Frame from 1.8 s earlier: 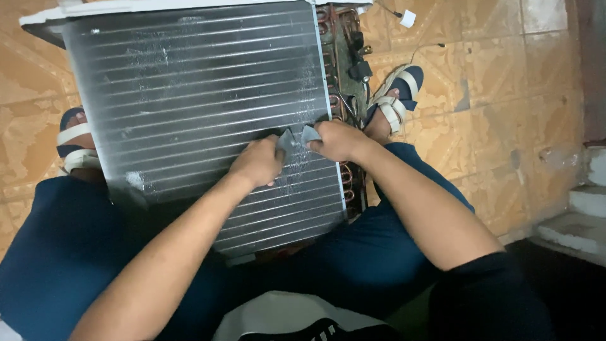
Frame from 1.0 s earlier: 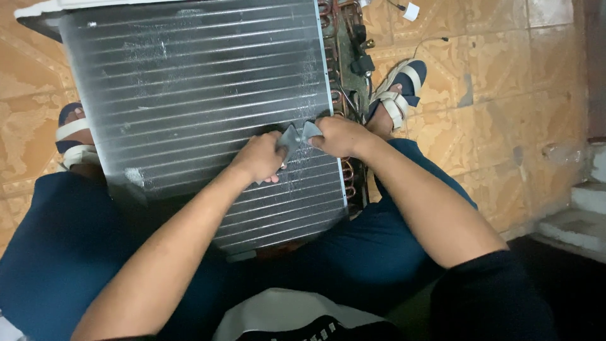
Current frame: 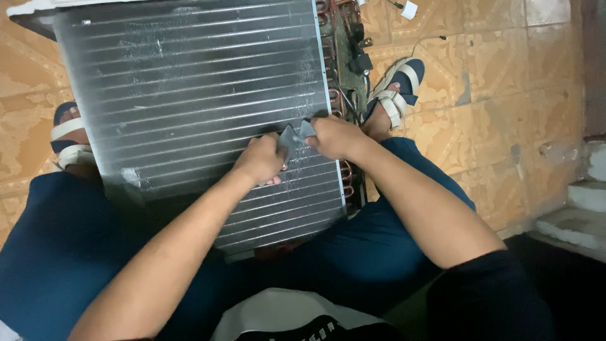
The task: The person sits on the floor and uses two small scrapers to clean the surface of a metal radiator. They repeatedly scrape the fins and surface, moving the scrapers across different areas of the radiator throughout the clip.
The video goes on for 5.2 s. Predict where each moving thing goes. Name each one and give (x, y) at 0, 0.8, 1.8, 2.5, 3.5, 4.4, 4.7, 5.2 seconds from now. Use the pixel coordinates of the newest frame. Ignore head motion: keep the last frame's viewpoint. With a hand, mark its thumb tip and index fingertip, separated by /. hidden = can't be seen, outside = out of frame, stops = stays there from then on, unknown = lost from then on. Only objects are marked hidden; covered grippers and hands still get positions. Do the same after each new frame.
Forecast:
plain bent metal scraper: (308, 132) (303, 130) (312, 122) (314, 126) (312, 128) (310, 127) (311, 118) (318, 118)
left hand: (283, 152)/(282, 151) (283, 152)/(284, 154) (279, 143)/(278, 137) (280, 148)/(280, 146) (281, 147)/(281, 141) (283, 146)/(283, 142) (283, 145)/(282, 140) (275, 146)/(273, 139)
right hand: (309, 139)/(317, 135) (310, 145)/(320, 139) (311, 134)/(321, 126) (316, 134)/(324, 129) (314, 138)/(320, 128) (312, 136)/(321, 132) (311, 131)/(321, 126) (324, 126)/(330, 119)

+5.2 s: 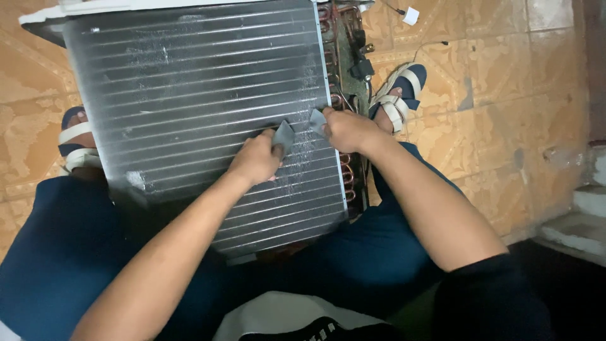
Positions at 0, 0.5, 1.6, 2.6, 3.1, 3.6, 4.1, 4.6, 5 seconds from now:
bent metal scraper with blue mark: (282, 138) (290, 160) (284, 152) (281, 157) (281, 172) hidden hidden hidden hidden
plain bent metal scraper: (319, 122) (319, 123) (325, 131) (325, 125) (321, 103) (317, 131) (306, 139) (294, 166) (310, 169)
left hand: (277, 150)/(275, 143) (283, 186)/(281, 153) (267, 171)/(279, 142) (259, 178)/(275, 150) (251, 196)/(275, 178) (268, 234)/(291, 220) (265, 243)/(284, 226) (270, 238)/(286, 213) (264, 231)/(285, 208)
right hand: (326, 130)/(332, 123) (330, 141)/(328, 124) (334, 141)/(338, 140) (341, 138)/(329, 124) (342, 125)/(333, 112) (338, 137)/(335, 132) (332, 141)/(331, 136) (313, 166)/(301, 157) (332, 166)/(331, 154)

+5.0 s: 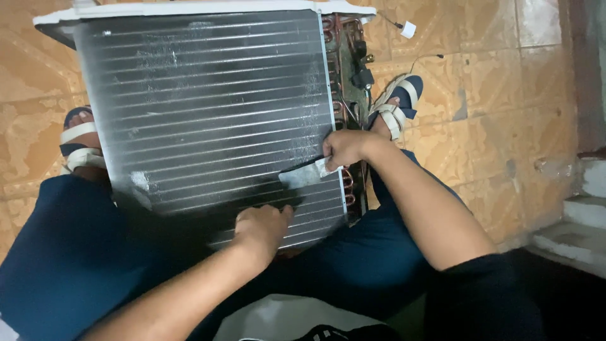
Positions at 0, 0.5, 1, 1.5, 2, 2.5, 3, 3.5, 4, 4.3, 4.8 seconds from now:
bent metal scraper with blue mark: hidden hidden hidden hidden (270, 161) (276, 155) (273, 155) (276, 152) (288, 154) stops
plain bent metal scraper: (309, 173) (308, 168) (309, 166) (323, 122) (323, 134) (334, 135) (332, 139) (325, 139) stops
left hand: (264, 233)/(284, 211) (264, 235)/(286, 211) (261, 235)/(283, 209) (262, 224)/(281, 205) (244, 183)/(254, 155) (247, 178)/(256, 147) (247, 173)/(255, 145) (255, 170)/(261, 148) (264, 175)/(271, 150) stops
right hand: (331, 170)/(330, 159) (331, 161)/(324, 152) (329, 158)/(325, 150) (350, 121)/(347, 113) (338, 152)/(339, 129) (347, 148)/(347, 128) (348, 157)/(341, 131) (343, 156)/(336, 138) stops

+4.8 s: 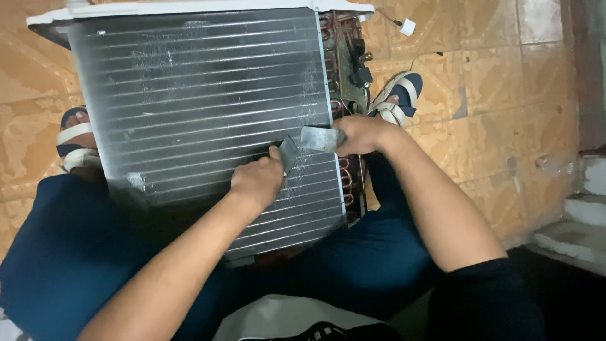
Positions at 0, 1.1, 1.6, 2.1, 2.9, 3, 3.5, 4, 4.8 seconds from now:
bent metal scraper with blue mark: (287, 153) (289, 160) (295, 179) (294, 180) (289, 179) (289, 179) (290, 176) (288, 175) (289, 156)
plain bent metal scraper: (323, 139) (326, 125) (326, 127) (326, 128) (330, 132) (329, 131) (327, 132) (326, 132) (322, 143)
left hand: (263, 175)/(269, 150) (266, 177)/(271, 154) (274, 194)/(278, 171) (276, 197)/(276, 174) (279, 198)/(271, 178) (280, 200)/(273, 178) (272, 183)/(274, 176) (269, 183)/(271, 174) (278, 169)/(279, 158)
right hand: (343, 154)/(337, 139) (339, 146)/(342, 128) (337, 149)/(338, 129) (338, 151)/(334, 129) (345, 149)/(339, 131) (347, 148)/(339, 131) (335, 134)/(335, 133) (338, 132)/(343, 132) (325, 146)/(329, 146)

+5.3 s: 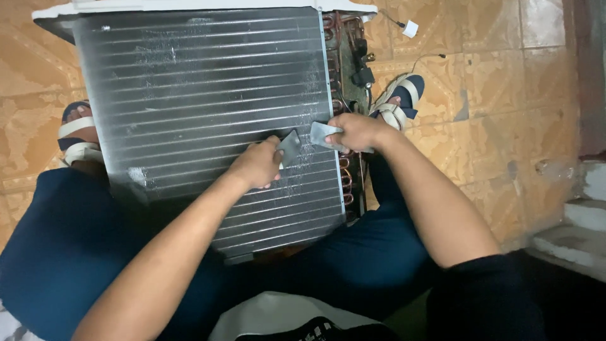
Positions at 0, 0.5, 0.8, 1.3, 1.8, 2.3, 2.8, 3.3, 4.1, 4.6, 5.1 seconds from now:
bent metal scraper with blue mark: (287, 150) (290, 148) (290, 148) (291, 145) (292, 146) (289, 143) (56, 2) outside (283, 146) stops
left hand: (277, 155)/(278, 152) (282, 151)/(283, 148) (281, 152)/(281, 147) (283, 151)/(282, 146) (285, 149)/(284, 147) (281, 149)/(283, 147) (91, 10)/(98, 27) outside (279, 171)/(287, 133) (276, 174)/(280, 143) (282, 156)/(278, 147)
right hand: (332, 140)/(331, 142) (326, 138)/(333, 138) (326, 139)/(334, 137) (325, 138)/(334, 141) (326, 137)/(332, 141) (325, 135)/(335, 140) (327, 137)/(336, 133) (327, 137)/(338, 140) (326, 158)/(333, 132) (329, 156)/(329, 139) (325, 145)/(331, 137)

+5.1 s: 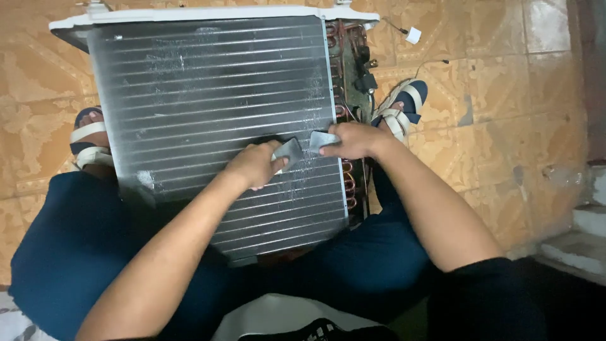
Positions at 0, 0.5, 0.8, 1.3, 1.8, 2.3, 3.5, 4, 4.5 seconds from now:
bent metal scraper with blue mark: (286, 155) (289, 138) (283, 112) (264, 111) (243, 98) (243, 96) (280, 159) (284, 151) (288, 152)
plain bent metal scraper: (326, 143) (330, 141) (324, 99) (330, 117) (302, 133) (300, 130) (322, 149) (321, 143) (320, 144)
left hand: (283, 161)/(279, 152) (285, 143)/(288, 122) (279, 122)/(274, 96) (266, 136)/(249, 90) (239, 115)/(226, 84) (247, 116)/(230, 90) (274, 166)/(267, 161) (277, 157)/(272, 154) (283, 158)/(276, 153)
right hand: (325, 150)/(332, 142) (343, 144)/(324, 134) (332, 114)/(326, 86) (333, 143)/(335, 145) (302, 143)/(311, 159) (302, 139)/(304, 160) (340, 160)/(343, 152) (337, 152)/(344, 150) (336, 156)/(344, 150)

